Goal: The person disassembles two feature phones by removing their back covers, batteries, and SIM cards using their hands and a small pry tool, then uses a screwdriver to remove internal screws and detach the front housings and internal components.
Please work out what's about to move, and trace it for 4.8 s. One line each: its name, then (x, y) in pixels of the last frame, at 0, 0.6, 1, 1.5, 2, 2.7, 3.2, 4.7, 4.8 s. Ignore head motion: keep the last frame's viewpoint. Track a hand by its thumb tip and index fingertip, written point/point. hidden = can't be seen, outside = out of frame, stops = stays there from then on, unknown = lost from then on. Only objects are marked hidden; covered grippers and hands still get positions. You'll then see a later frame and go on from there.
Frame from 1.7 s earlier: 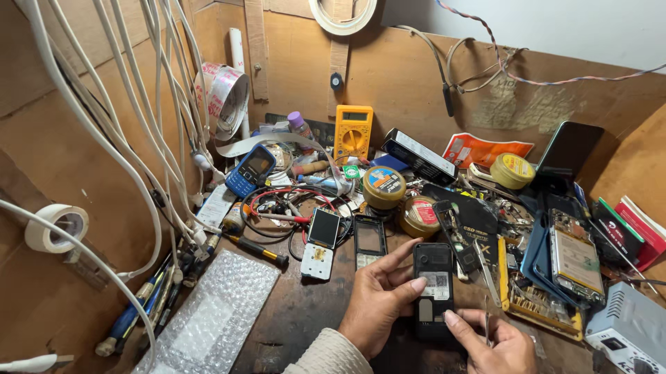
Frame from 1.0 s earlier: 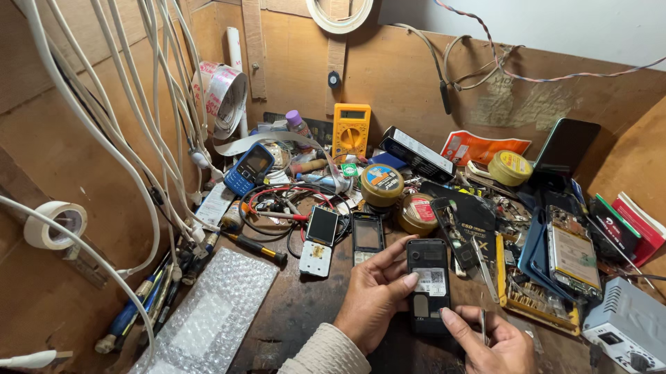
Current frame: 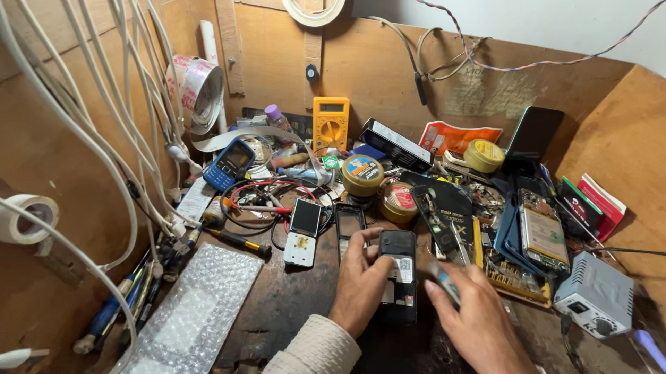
black feature phone with open back: (398, 274) (395, 274) (394, 245) (394, 251) (393, 257) stops
flat metal pry tool with blue, white and yellow label: (447, 285) (426, 292) stops
left hand: (390, 258)/(385, 231) (383, 263)/(374, 230) (386, 257)/(378, 227) (317, 273)/(308, 233) (165, 368)/(138, 312) (155, 328)/(148, 324) (156, 345)/(157, 340) (150, 327)/(145, 321) (149, 343)/(145, 321)
right hand: (435, 282)/(445, 262) (424, 257)/(426, 250) (402, 262)/(408, 245) (336, 255)/(334, 239) (185, 313)/(144, 299) (178, 317)/(153, 302) (178, 317)/(154, 301) (178, 320)/(164, 298) (176, 317)/(161, 298)

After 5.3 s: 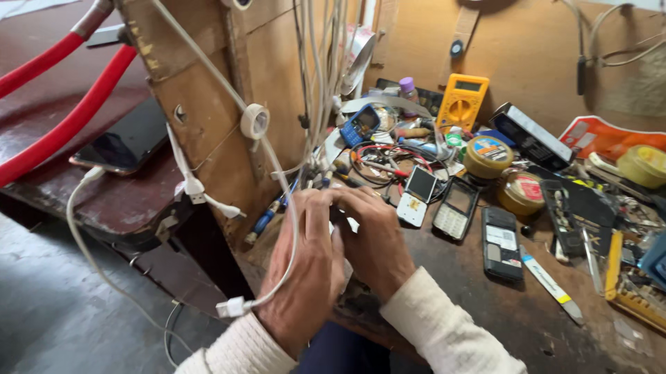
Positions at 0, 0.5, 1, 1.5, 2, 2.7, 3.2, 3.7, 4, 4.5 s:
black feature phone with open back: (502, 244) (502, 244) (499, 241) (486, 239) (491, 247) (487, 247) (487, 250) (488, 247) (486, 240) (493, 242)
yellow-green screwdriver with black cap: hidden (557, 218) (533, 238) (562, 269) (610, 245) (566, 223) (542, 230) (549, 228) (545, 225) (554, 223)
left hand: (336, 233)/(333, 192) (448, 259)/(454, 236) (464, 240)/(469, 227) (483, 234)/(482, 219) (489, 246)/(483, 203) (485, 244)/(475, 198) (486, 245)/(480, 200) (489, 263)/(474, 200) (483, 255)/(484, 199) (488, 256)/(479, 195)
right hand: (335, 216)/(325, 193) (530, 210)/(542, 227) (486, 252)/(530, 255) (527, 270)/(551, 273) (617, 228)/(587, 226) (548, 229)/(609, 192) (525, 234)/(571, 200) (536, 228)/(583, 192) (527, 229)/(581, 189) (540, 223)/(602, 190)

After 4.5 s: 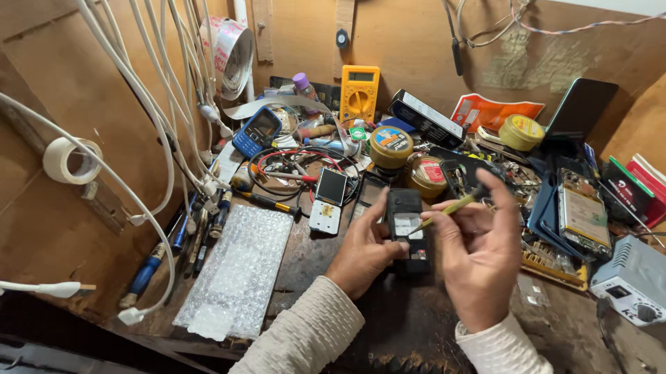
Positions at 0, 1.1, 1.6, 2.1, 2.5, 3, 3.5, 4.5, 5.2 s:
black feature phone with open back: (409, 232) (409, 239) (406, 239) (405, 235) (399, 227) (395, 227) (396, 229) (397, 227) (406, 229)
yellow-green screwdriver with black cap: (450, 210) (426, 215) (422, 212) (434, 207) (468, 235) (431, 248) (423, 250) (470, 244) (510, 219)
left hand: (405, 249)/(388, 188) (411, 253)/(419, 209) (407, 252)/(413, 211) (403, 250)/(395, 216) (397, 239)/(391, 208) (397, 237)/(391, 204) (398, 241)/(392, 204) (395, 241)/(391, 207) (402, 246)/(388, 194)
right hand: (438, 212)/(482, 170) (412, 227)/(440, 181) (404, 220)/(428, 175) (420, 213)/(457, 163) (453, 238)/(501, 196) (415, 257)/(451, 218) (409, 263)/(433, 221) (458, 249)/(501, 211) (497, 219)/(555, 183)

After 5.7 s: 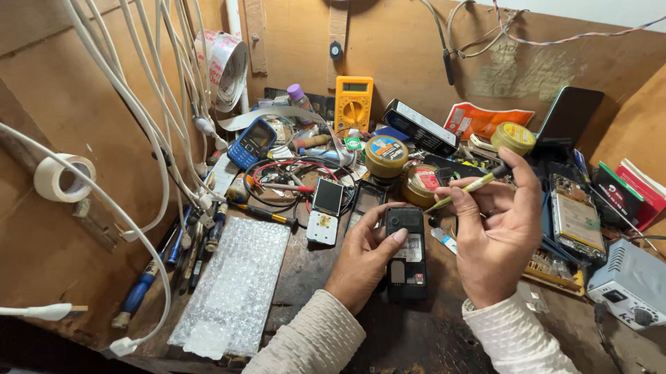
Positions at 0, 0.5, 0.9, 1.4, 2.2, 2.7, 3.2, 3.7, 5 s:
black feature phone with open back: (406, 252) (405, 250) (403, 253) (404, 264) (405, 268) stops
yellow-green screwdriver with black cap: (467, 188) (456, 185) (441, 188) (445, 198) (441, 200) (439, 198) (441, 203) (450, 196) (414, 199)
left hand: (405, 234)/(404, 208) (405, 230)/(402, 207) (404, 231)/(404, 210) (402, 232)/(401, 222) (407, 236)/(412, 223) (405, 237)/(410, 225) (408, 246)/(412, 226) (408, 240)/(409, 225) (409, 245)/(410, 232)
right hand: (455, 186)/(502, 149) (444, 183)/(481, 153) (422, 192)/(456, 155) (431, 201)/(467, 162) (427, 209)/(460, 165) (432, 199)/(455, 162) (437, 201)/(459, 161) (445, 197)/(481, 153) (403, 205)/(426, 161)

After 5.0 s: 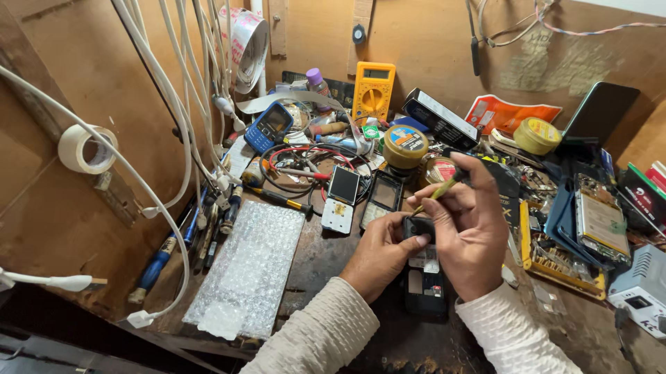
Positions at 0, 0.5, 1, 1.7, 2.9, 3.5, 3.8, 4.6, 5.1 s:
black feature phone with open back: (424, 266) (422, 266) (421, 266) (425, 252) (427, 244) (423, 242) (425, 245) (427, 245) (423, 228)
flat metal pry tool with blue, white and yellow label: (508, 274) (508, 274) (508, 274) (508, 274) (508, 238) hidden hidden (527, 274) (532, 264)
yellow-green screwdriver with black cap: (438, 193) (435, 189) (424, 192) (489, 222) hidden (534, 240) stops
left hand: (426, 240)/(427, 227) (425, 241)/(426, 227) (424, 240)/(425, 227) (418, 227)/(406, 214) (424, 240)/(415, 218) (425, 242)/(415, 210) (425, 243)/(418, 211) (427, 240)/(420, 215) (421, 225)/(414, 195)
right hand: (425, 199)/(455, 154) (420, 197)/(460, 152) (416, 204)/(440, 164) (492, 230)/(493, 215) (460, 239)/(462, 225) (450, 236)/(453, 222) (451, 235)/(451, 224) (468, 235)/(463, 226) (468, 244)/(465, 248)

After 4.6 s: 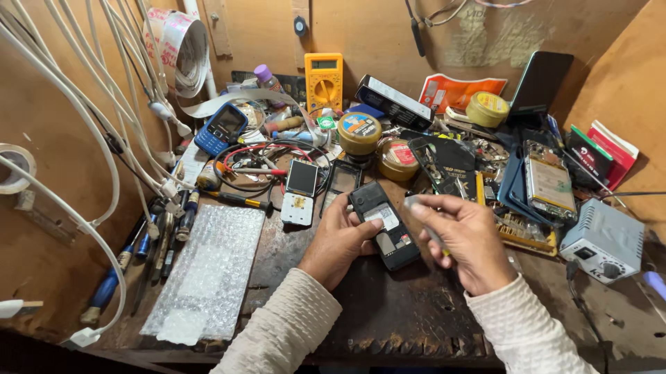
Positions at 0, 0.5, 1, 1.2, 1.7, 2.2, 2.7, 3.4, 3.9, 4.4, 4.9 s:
black feature phone with open back: (383, 225) (379, 210) (377, 207) (375, 207) (373, 207) (375, 211) (378, 213) (372, 213) stops
flat metal pry tool with blue, white and yellow label: (433, 233) (431, 222) (426, 217) (418, 214) (419, 225) (419, 235) (420, 223) (392, 204) (416, 230) (402, 219) (407, 238)
left hand: (380, 220)/(374, 197) (376, 206)/(367, 179) (373, 204)/(362, 181) (372, 203)/(364, 180) (371, 204)/(361, 180) (371, 205)/(364, 180) (377, 209)/(365, 189) (374, 210)/(361, 172) (372, 209)/(363, 172) (371, 207)/(358, 177) (370, 207)/(360, 183)
right hand: (419, 210)/(415, 203) (420, 218)/(419, 223) (407, 215)/(414, 202) (404, 214)/(409, 200) (400, 213)/(403, 204) (407, 219)/(400, 216) (406, 218)/(411, 207) (400, 218)/(402, 208) (407, 217)/(401, 217) (400, 220)/(403, 208) (403, 224)/(400, 224)

